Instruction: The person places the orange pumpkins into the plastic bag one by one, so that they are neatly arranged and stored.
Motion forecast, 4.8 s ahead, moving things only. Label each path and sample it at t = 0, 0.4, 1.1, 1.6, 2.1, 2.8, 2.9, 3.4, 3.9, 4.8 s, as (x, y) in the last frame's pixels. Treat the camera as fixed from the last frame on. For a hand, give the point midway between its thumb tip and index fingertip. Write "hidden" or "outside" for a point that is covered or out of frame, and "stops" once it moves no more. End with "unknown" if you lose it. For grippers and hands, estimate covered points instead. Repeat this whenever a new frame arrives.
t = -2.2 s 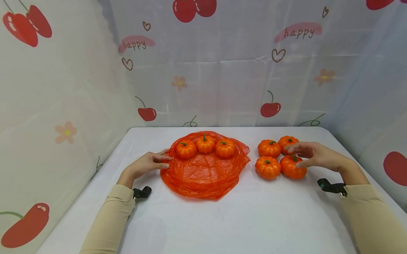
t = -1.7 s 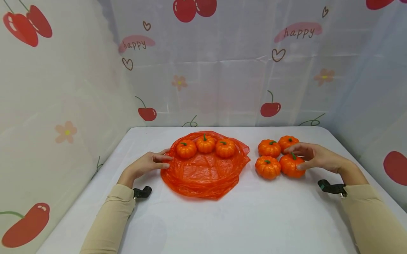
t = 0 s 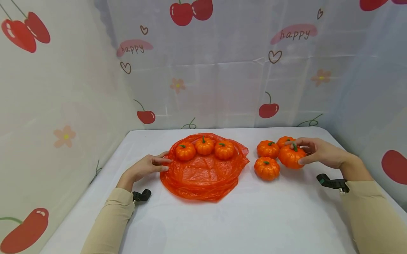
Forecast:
small orange pumpkin: (292, 156) (284, 152) (253, 145) (235, 145) (216, 148) (197, 153) (195, 153) (188, 161) (182, 167) (182, 168)
right hand: (296, 156) (288, 150) (256, 144) (238, 144) (217, 147) (198, 153) (195, 155) (189, 161) stops

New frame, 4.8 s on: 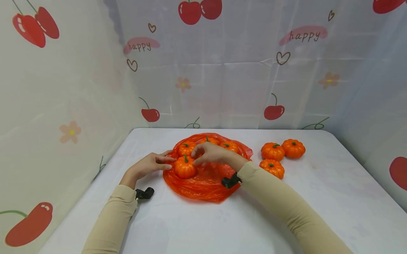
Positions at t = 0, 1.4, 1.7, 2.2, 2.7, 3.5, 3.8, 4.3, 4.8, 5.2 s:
small orange pumpkin: (272, 170) (272, 170) (272, 170) (272, 170) (272, 170) (272, 170) (271, 172) (272, 173) (271, 165) (263, 159)
right hand: (194, 161) (229, 160) (241, 160) (259, 160) (269, 160) (273, 169) (274, 172) (274, 173) (274, 167) (266, 161)

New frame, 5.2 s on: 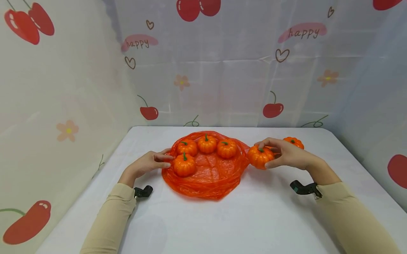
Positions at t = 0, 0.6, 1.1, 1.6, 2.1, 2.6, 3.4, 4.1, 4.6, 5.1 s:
small orange pumpkin: (261, 157) (245, 151) (233, 149) (221, 150) (211, 150) (205, 154) (204, 159) stops
right hand: (264, 159) (247, 153) (235, 151) (223, 150) (212, 151) (206, 155) (205, 158) (214, 151) (227, 149) (243, 146)

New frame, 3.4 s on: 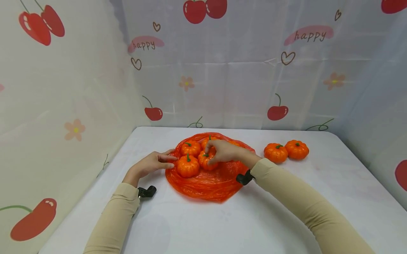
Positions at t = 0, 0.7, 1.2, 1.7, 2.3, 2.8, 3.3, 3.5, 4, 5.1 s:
small orange pumpkin: (297, 150) (297, 150) (297, 150) (297, 150) (297, 150) (297, 150) (297, 150) (297, 150) (297, 150) (296, 138)
right hand: (209, 159) (218, 153) (231, 151) (247, 148) (274, 136) (289, 133) (294, 138) (295, 141) (294, 146) (295, 135)

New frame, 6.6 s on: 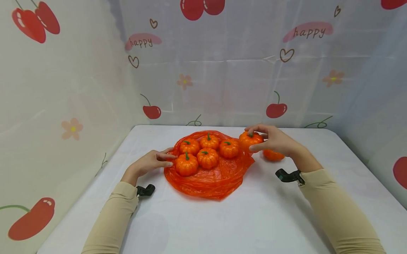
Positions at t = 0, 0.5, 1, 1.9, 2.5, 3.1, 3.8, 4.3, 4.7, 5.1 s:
small orange pumpkin: (251, 141) (236, 150) (230, 158) (226, 163) stops
right hand: (251, 143) (237, 151) (229, 158) (227, 165) (227, 166) (234, 156) (257, 143) (269, 142) (273, 144) (275, 147)

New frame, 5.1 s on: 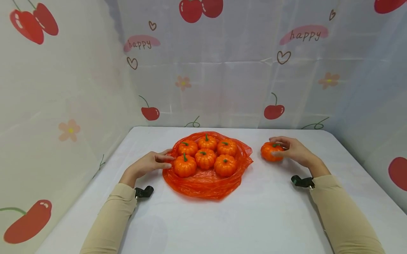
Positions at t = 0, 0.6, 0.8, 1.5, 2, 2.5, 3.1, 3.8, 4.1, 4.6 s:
small orange pumpkin: (272, 152) (273, 151) (273, 149) (266, 142) (254, 141) (240, 145) (218, 154) (203, 166) (201, 169) (202, 170)
right hand: (272, 148) (273, 150) (273, 147) (266, 139) (254, 139) (238, 143) (216, 152) (202, 167) (200, 170) (201, 172)

